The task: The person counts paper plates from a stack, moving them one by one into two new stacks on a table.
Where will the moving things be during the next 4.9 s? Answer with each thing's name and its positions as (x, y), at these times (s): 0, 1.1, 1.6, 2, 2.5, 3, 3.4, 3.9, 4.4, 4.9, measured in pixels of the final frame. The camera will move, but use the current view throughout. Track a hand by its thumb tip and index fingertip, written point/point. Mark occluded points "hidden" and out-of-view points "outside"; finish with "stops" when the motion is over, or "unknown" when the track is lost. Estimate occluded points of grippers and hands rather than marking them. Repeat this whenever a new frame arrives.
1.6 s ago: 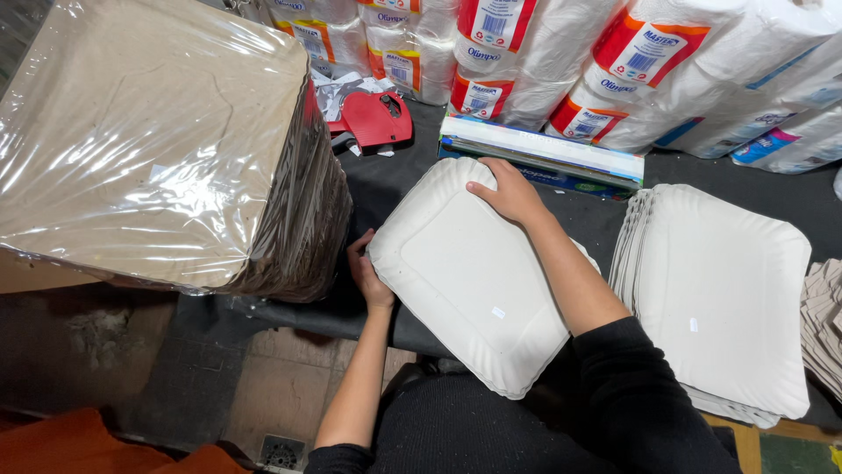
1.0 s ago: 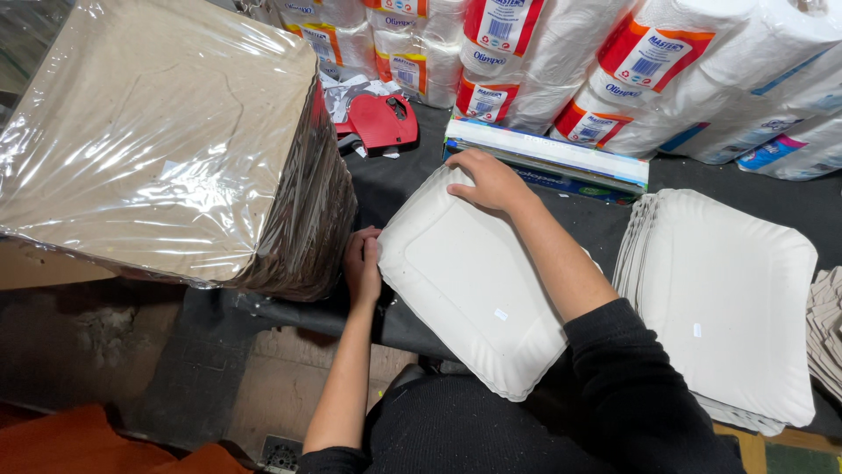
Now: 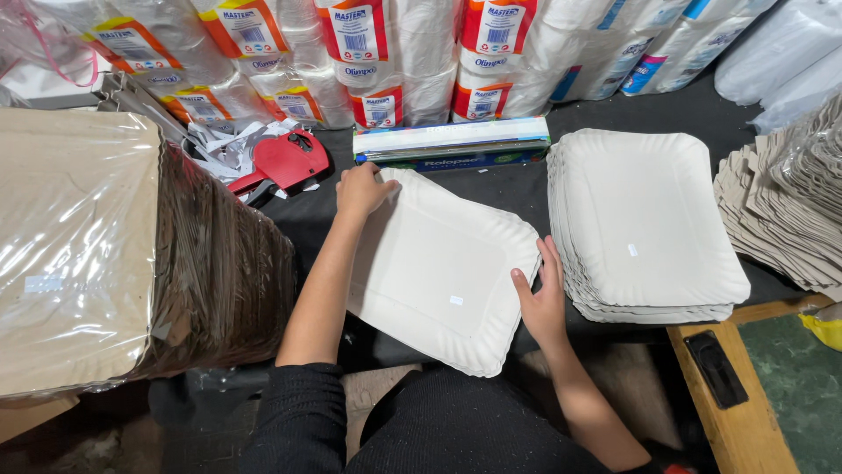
left hand: (395, 184)/(377, 173) (386, 196)/(376, 173) (401, 200)/(392, 169) (397, 203)/(385, 171) (370, 179)/(371, 175) (364, 179)/(368, 180) (363, 195)/(365, 194) (379, 199)/(363, 199) (379, 185)/(376, 195) (372, 195)/(365, 182)
right hand: (515, 271)/(537, 242) (535, 273)/(548, 249) (539, 275)/(547, 254) (552, 240)/(542, 221) (546, 242)/(534, 228) (526, 241)/(536, 218) (447, 222)/(444, 191) (399, 187)/(398, 161) (391, 187)/(390, 164) (384, 183)/(380, 157)

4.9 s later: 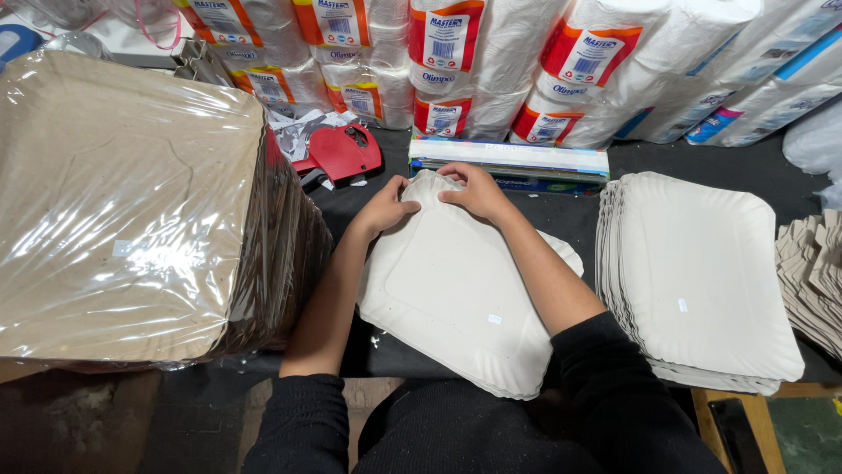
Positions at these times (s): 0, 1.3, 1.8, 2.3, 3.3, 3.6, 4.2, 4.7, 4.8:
stack of white paper plates: (462, 284) (479, 288) (473, 291) (475, 287) (482, 283) (479, 278) (474, 281) (470, 289) (468, 287)
left hand: (420, 207)/(414, 192) (386, 229)/(390, 227) (350, 274)/(368, 260) (385, 317)/(361, 304) (437, 328)/(430, 317) (437, 323)/(440, 325) (431, 329)/(429, 326) (386, 321)/(379, 308) (387, 316)/(372, 302)
right hand: (436, 198)/(436, 170) (473, 212)/(485, 195) (480, 218)/(490, 196) (468, 410)/(439, 342) (495, 376)/(466, 327) (489, 378)/(460, 336) (476, 374)/(461, 333) (506, 273)/(507, 245) (508, 250)/(513, 224)

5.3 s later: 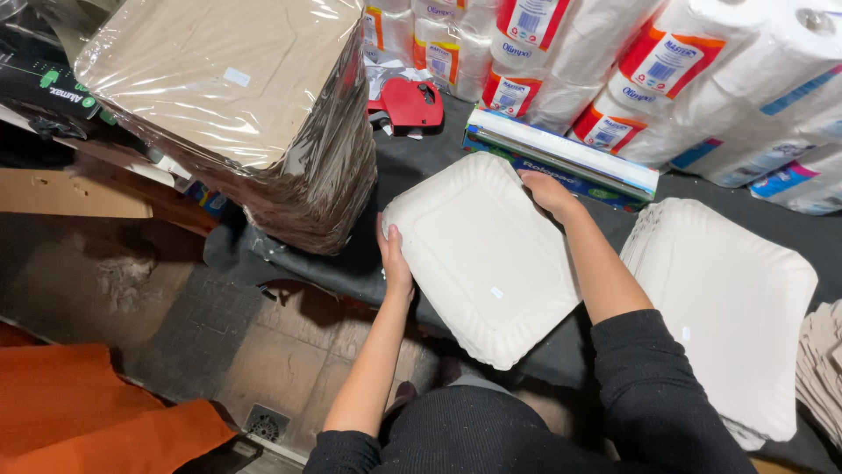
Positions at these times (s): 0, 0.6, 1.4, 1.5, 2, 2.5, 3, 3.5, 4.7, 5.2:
stack of white paper plates: (483, 258) (486, 255) (490, 257) (488, 259) (492, 265) (486, 237) (545, 216) (556, 246) (564, 233) (563, 230)
left hand: (397, 223)/(382, 210) (400, 216)/(382, 199) (386, 201)/(404, 186) (384, 202)/(400, 190) (432, 255)/(409, 258) (425, 218)/(394, 207) (449, 203)/(448, 166) (471, 240)/(475, 168) (473, 229)/(482, 183) (471, 246)/(482, 180)
right hand: (523, 174)/(515, 170) (500, 163)/(511, 163) (487, 164)/(504, 159) (486, 169)/(499, 163) (489, 190)/(504, 183) (526, 159)/(536, 145) (604, 224)/(637, 205) (598, 276)/(679, 243) (516, 251)/(535, 166) (524, 218)/(532, 153)

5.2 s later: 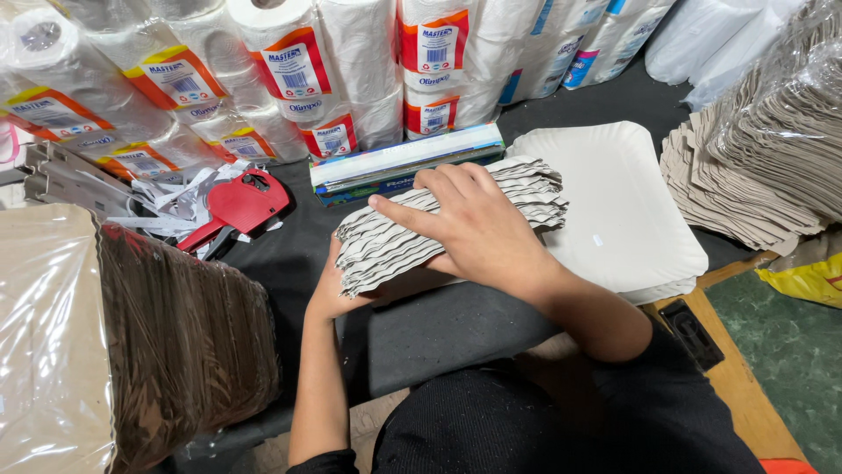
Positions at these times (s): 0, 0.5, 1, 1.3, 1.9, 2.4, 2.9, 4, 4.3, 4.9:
stack of white paper plates: (450, 230) (454, 225) (459, 244) (445, 251) (442, 269) (442, 268) (430, 254) (415, 283) (418, 283) (424, 279)
left hand: (386, 290)/(355, 224) (389, 283)/(365, 219) (397, 293)/(370, 237) (367, 286)/(350, 239) (331, 307)/(349, 251) (350, 305)/(351, 232) (347, 300)/(306, 226) (337, 282)/(311, 267) (338, 244)/(312, 217) (370, 225)/(347, 219)
right hand: (409, 252)/(373, 200) (459, 247)/(402, 180) (474, 250)/(436, 207) (511, 224)/(501, 190) (510, 250)/(521, 221) (525, 273)/(525, 218) (519, 260)/(529, 214) (475, 248)/(497, 220) (455, 324)/(443, 315) (374, 392)/(359, 388)

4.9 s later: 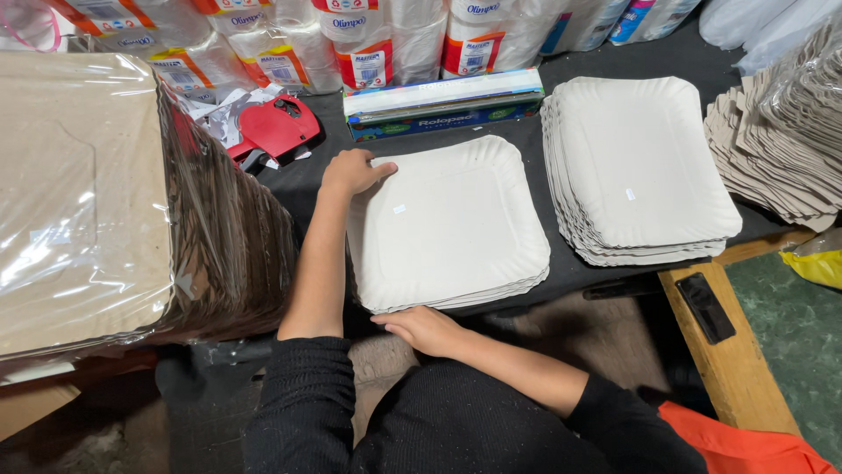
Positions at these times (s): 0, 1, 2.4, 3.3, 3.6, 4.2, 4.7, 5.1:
left hand: (397, 166)/(373, 161) (501, 159)/(482, 141) (525, 169)/(505, 153) (530, 163)/(501, 157) (527, 164)/(501, 156) (469, 171)/(453, 144) (355, 280)/(329, 241) (348, 270)/(345, 242)
right hand: (388, 327)/(373, 323) (508, 312)/(497, 309) (564, 265)/(545, 243) (563, 263)/(539, 247) (553, 263)/(544, 248) (543, 265)/(543, 243) (495, 309)/(526, 247) (505, 282)/(524, 246)

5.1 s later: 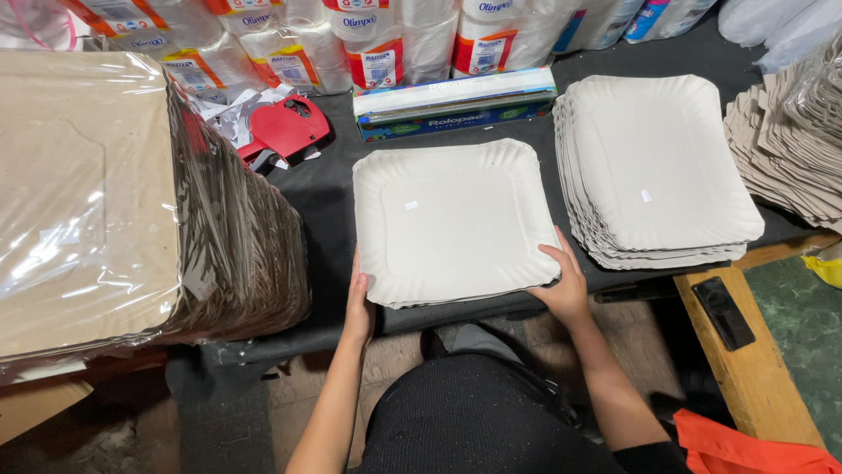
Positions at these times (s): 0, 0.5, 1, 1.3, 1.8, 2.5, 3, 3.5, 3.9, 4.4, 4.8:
single white paper plate: (660, 162) (660, 162) (660, 162) (660, 162) (660, 162) (660, 162) (655, 169) (651, 169) (653, 165) (632, 115) (484, 178)
left hand: (361, 270)/(359, 242) (342, 222)/(367, 209) (343, 211)/(355, 183) (346, 212)/(358, 181) (361, 212)/(354, 185) (466, 197)/(466, 169) (577, 121)/(565, 97) (576, 117)/(571, 105) (566, 94)/(572, 87) (492, 114)/(500, 59) (369, 234)/(350, 204)
right hand: (521, 283)/(540, 247) (560, 258)/(558, 218) (576, 194)/(549, 175) (569, 193)/(544, 172) (547, 202)/(542, 180) (565, 267)/(576, 233) (714, 238)/(751, 221) (719, 237)/(749, 218) (742, 230)/(759, 213) (767, 147)/(792, 130) (592, 121)/(595, 104)

